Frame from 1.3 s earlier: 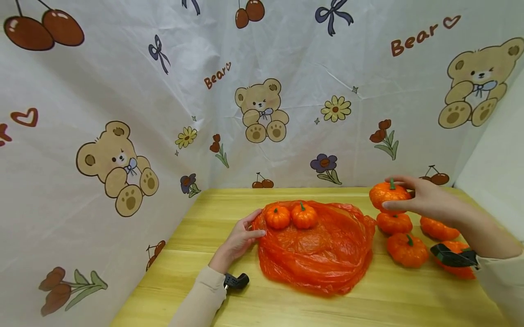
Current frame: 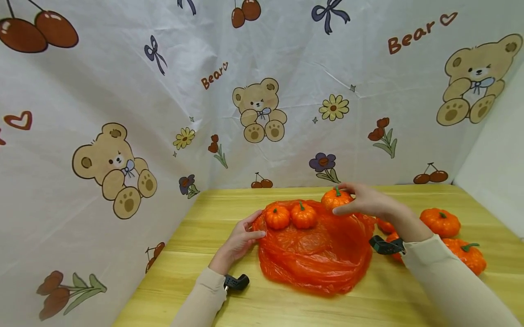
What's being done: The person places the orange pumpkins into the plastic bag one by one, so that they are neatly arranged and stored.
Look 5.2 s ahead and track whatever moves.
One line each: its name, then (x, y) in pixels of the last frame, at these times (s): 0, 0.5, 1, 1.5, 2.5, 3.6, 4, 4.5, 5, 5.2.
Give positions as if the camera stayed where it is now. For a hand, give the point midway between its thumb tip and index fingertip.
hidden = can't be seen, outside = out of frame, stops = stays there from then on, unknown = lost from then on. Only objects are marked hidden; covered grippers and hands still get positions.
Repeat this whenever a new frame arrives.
small orange pumpkin: (337, 202) (321, 208) (324, 213) (327, 211) (327, 214) stops
right hand: (338, 201) (321, 208) (323, 211) (328, 209) (331, 212) (337, 215) (340, 213) (343, 212) (361, 209) (368, 210)

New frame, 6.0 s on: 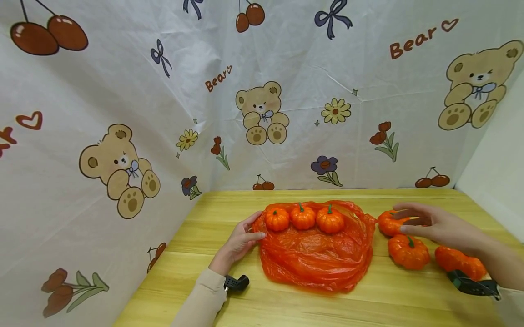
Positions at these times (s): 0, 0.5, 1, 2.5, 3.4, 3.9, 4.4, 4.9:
small orange pumpkin: (460, 263) (460, 263) (460, 263) (460, 262) (463, 254) (459, 239) (434, 220) (404, 211)
right hand: (402, 219) (424, 222) (443, 228) (453, 255) (458, 243) (453, 229) (430, 211) (403, 206)

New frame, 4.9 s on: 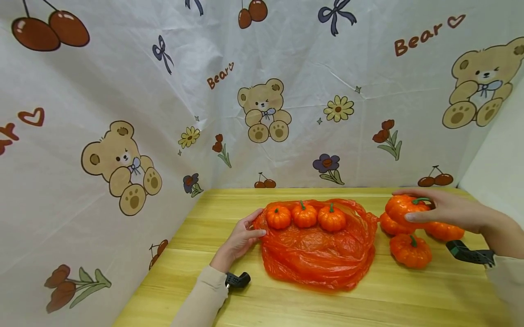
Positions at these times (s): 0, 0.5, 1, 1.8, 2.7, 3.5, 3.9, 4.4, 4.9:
small orange pumpkin: (409, 211) (388, 208) (367, 204) (331, 211) (303, 220) (287, 234) (284, 237) stops
right hand: (406, 205) (385, 205) (363, 203) (327, 209) (299, 221) (284, 236) (282, 239) (287, 238) (293, 236)

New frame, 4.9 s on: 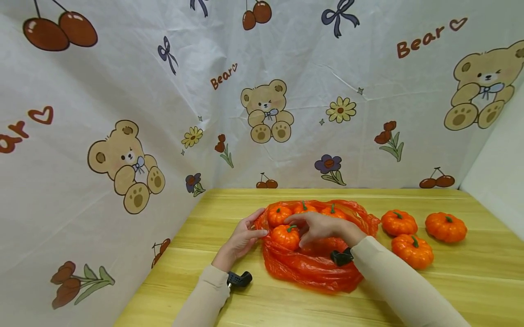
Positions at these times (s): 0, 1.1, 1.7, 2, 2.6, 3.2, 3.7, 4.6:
right hand: (295, 236) (313, 234) (329, 233) (340, 234) (363, 232) (390, 228) (404, 232) (412, 246)

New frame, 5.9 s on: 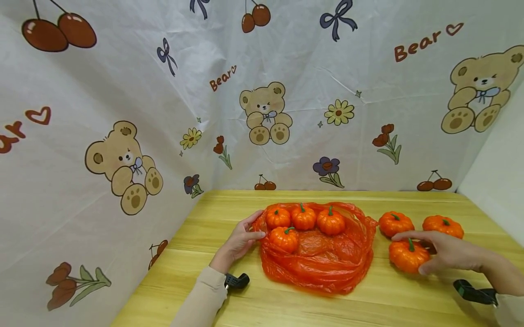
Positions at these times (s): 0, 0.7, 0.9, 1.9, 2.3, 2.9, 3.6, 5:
small orange pumpkin: (409, 256) (393, 245) (387, 243) (371, 232) (353, 222) (332, 218) (314, 230) (311, 242)
right hand: (412, 255) (395, 243) (389, 241) (372, 231) (352, 222) (330, 217) (314, 229) (312, 242)

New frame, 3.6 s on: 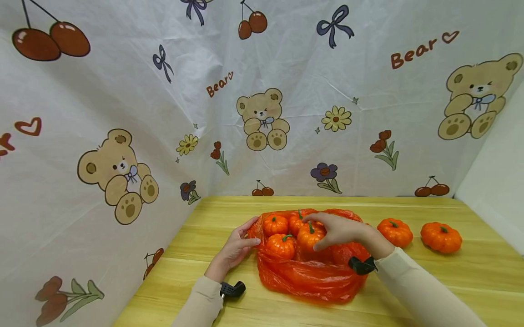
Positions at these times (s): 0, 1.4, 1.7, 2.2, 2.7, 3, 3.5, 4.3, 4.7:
small orange pumpkin: (312, 237) (309, 249) stops
right hand: (312, 236) (310, 250) (311, 245) (326, 238) (364, 218) (386, 210) (408, 211) (432, 215) (433, 220)

